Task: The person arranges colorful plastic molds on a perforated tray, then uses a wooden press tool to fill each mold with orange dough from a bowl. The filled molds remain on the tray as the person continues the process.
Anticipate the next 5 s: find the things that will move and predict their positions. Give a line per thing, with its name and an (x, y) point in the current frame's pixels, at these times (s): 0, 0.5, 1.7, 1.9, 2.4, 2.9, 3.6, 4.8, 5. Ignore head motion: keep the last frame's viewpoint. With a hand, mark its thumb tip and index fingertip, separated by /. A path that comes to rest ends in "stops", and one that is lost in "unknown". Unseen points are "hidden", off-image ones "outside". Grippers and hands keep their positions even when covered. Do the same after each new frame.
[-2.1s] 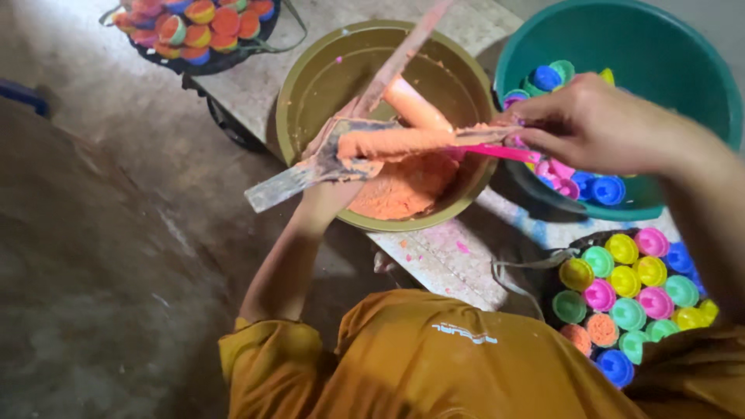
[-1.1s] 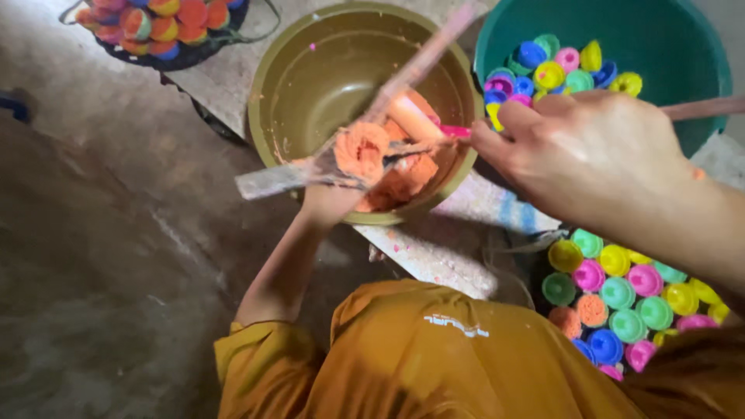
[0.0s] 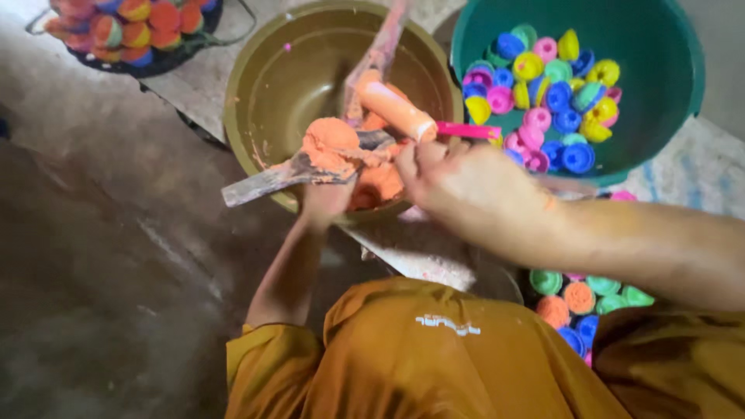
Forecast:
wooden dough press with brass barrel: (332, 151) (337, 163) (323, 169) (348, 166) (341, 154) (304, 130) (311, 104) (554, 266) (617, 292)
wooden spatula stick: (489, 172) (551, 167) (542, 173) (463, 186) (508, 149) (386, 111) (371, 153) (394, 143) (394, 143)
left hand: (363, 165)/(359, 144) (358, 162)/(351, 133) (339, 154)/(318, 109) (371, 164)/(351, 114) (345, 144)/(322, 102) (326, 139)/(307, 103) (337, 99)/(257, 43) (533, 273)/(535, 243) (606, 311)/(607, 268)
right hand: (444, 166)/(436, 149) (493, 185)/(476, 163) (484, 192)/(473, 175) (410, 182)/(405, 164) (449, 177)/(439, 163) (420, 141)/(397, 103) (406, 175)/(389, 154) (626, 325)/(656, 289) (631, 342)/(741, 313)

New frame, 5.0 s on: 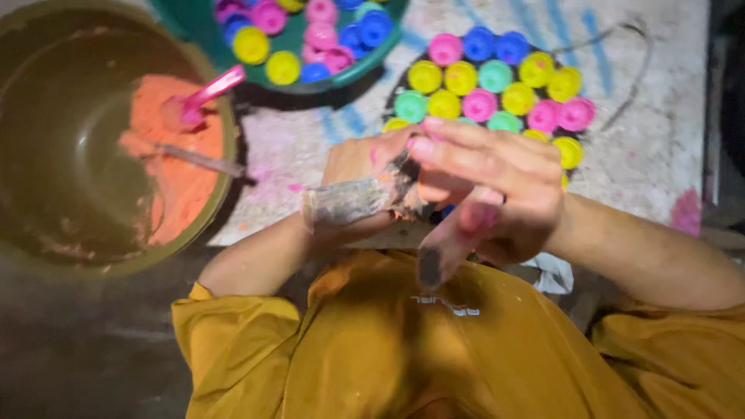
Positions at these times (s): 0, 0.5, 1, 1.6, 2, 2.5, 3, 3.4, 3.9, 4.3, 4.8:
wooden dough press with brass barrel: (413, 192) (514, 163) (518, 148) (525, 137) (534, 134) (541, 173) (534, 161) (526, 153) (529, 148) (533, 147) (540, 159)
left hand: (441, 195)/(424, 146) (408, 97)/(493, 21) (446, 70)/(469, 66) (450, 46)/(487, 46) (467, 147)/(467, 110) (461, 83)/(531, 60) (468, 90)/(486, 90) (463, 78)/(479, 82) (467, 73)/(483, 77) (468, 68)/(479, 80) (472, 88)/(510, 122)
right hand: (430, 254)/(456, 188) (596, 184)/(516, 207) (571, 174)/(537, 203) (579, 165)/(530, 186) (587, 166)/(535, 166) (598, 195)/(545, 223) (581, 180)/(558, 221) (564, 175)/(544, 206) (570, 170)/(557, 206) (580, 166)/(569, 206) (593, 184)/(558, 206)

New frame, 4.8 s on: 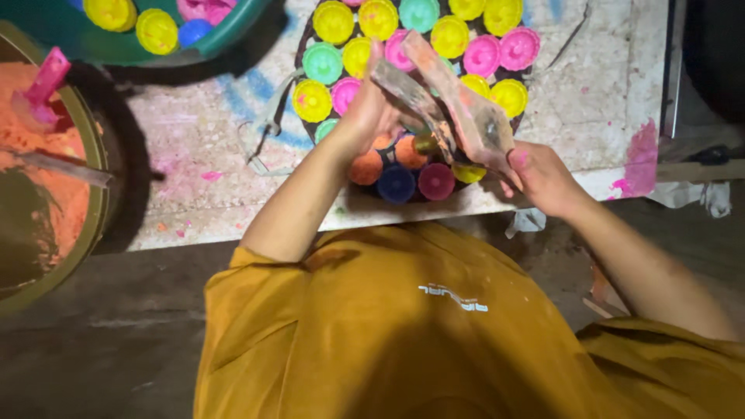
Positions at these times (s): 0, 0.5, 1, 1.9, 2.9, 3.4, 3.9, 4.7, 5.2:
wooden dough press with brass barrel: (466, 122) (504, 106) (513, 115) (390, 140) (388, 136) (402, 129) (432, 105) outside outside
left hand: (374, 43)/(435, 75) (371, 175)/(374, 146) (379, 183)/(377, 184) (284, 82)/(317, 94) (288, 66)/(313, 84) (306, 80)/(358, 88) (359, 185)/(339, 137) outside outside
right hand: (518, 153)/(492, 172) (551, 160)/(501, 150) (555, 173)/(495, 151) (435, 145)/(457, 182) (426, 143)/(435, 156) (450, 143)/(466, 166) (480, 145)/(461, 157) outside outside

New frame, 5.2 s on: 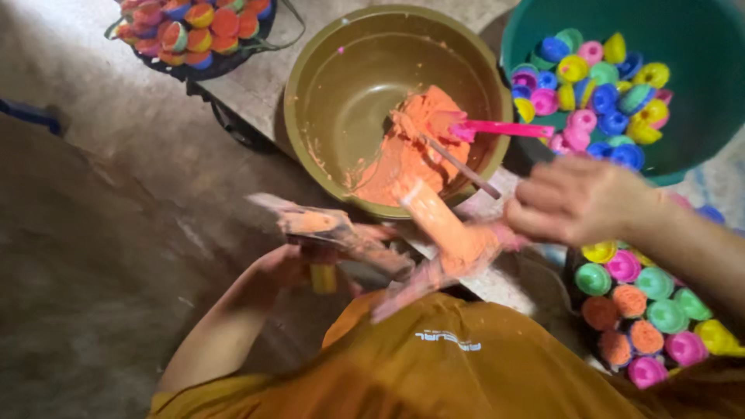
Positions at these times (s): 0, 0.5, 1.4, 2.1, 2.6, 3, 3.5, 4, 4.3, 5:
wooden dough press with brass barrel: (378, 247) (267, 131) (313, 124) (335, 107) (353, 152) (360, 144) (343, 135) (511, 235) (595, 281) (637, 351)
wooden spatula stick: (448, 157) (446, 140) (403, 140) (416, 163) (488, 172) (467, 168) (443, 149) (423, 132) stops
left hand: (385, 260)/(398, 251) (289, 154)/(287, 138) (337, 133)/(311, 92) (346, 109)/(316, 61) (375, 166)/(375, 128) (377, 151)/(388, 118) (348, 176)/(353, 160) (509, 262)/(517, 229) (582, 304)/(598, 294) (620, 234)/(674, 249)
right hand: (501, 224)/(517, 209) (444, 135)/(445, 116) (432, 162)/(417, 130) (442, 180)/(432, 164) (439, 185)/(434, 171) (401, 169)/(405, 157) (427, 151)/(428, 101) (636, 259)/(647, 175) (617, 329)/(647, 287) (675, 394)/(611, 407)

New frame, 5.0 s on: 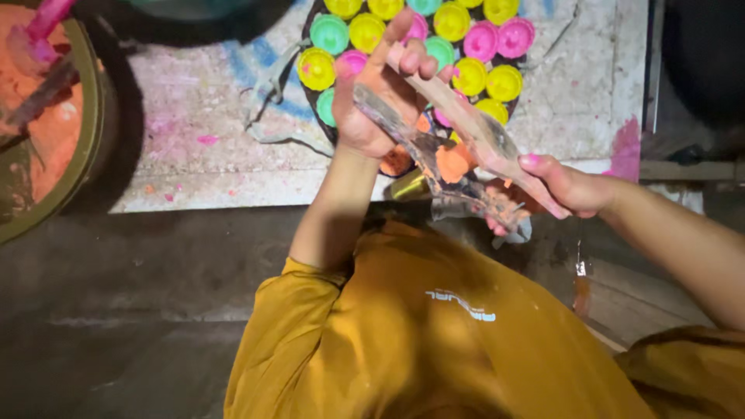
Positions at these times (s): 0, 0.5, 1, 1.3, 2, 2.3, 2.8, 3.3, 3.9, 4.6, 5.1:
wooden dough press with brass barrel: (460, 157) (451, 136) (463, 127) (494, 100) (507, 131) (505, 122) (506, 117) (506, 118) (530, 113) (542, 110) (537, 102)
left hand: (336, 62)/(407, 20) (352, 46)/(383, 55) (381, 72)/(419, 89) (403, 154)/(417, 114) (427, 35)/(451, 54) (427, 27)/(448, 45) (435, 20)/(454, 36) (441, 16)/(459, 34) (463, 90)/(472, 97) (485, 17)/(495, 43) (483, 19)/(484, 43)
right hand: (521, 153)/(487, 197) (504, 152)/(488, 190) (524, 150)/(486, 180) (545, 140)/(493, 152) (554, 149)/(537, 196) (546, 142)/(537, 177) (547, 135)/(543, 172) (549, 131)/(551, 175) (579, 141)/(549, 170) (578, 123)/(577, 168) (566, 120)/(571, 142)

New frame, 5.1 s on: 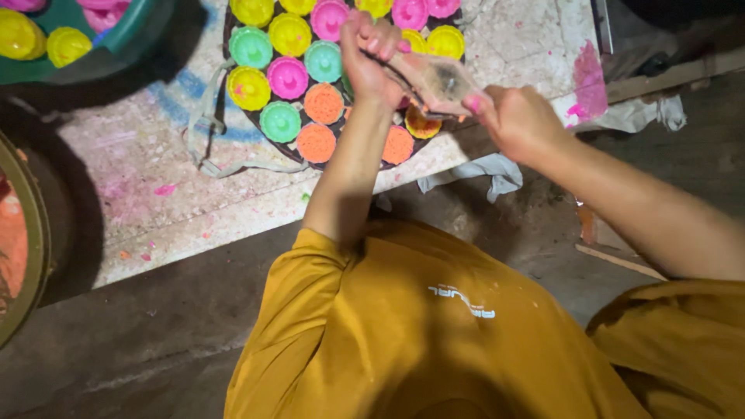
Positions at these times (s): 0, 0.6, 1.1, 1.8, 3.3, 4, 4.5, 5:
wooden dough press with brass barrel: (436, 86) (447, 95) (493, 83) (467, 390) outside outside outside outside
left hand: (352, 15)/(364, 39) (381, 51)/(396, 47) (413, 135)/(400, 80) (475, 410)/(503, 364) outside outside outside outside
right hand: (468, 99)/(486, 116) (495, 109)/(505, 135) (529, 120)/(497, 143) (525, 370)/(529, 333) outside outside outside outside

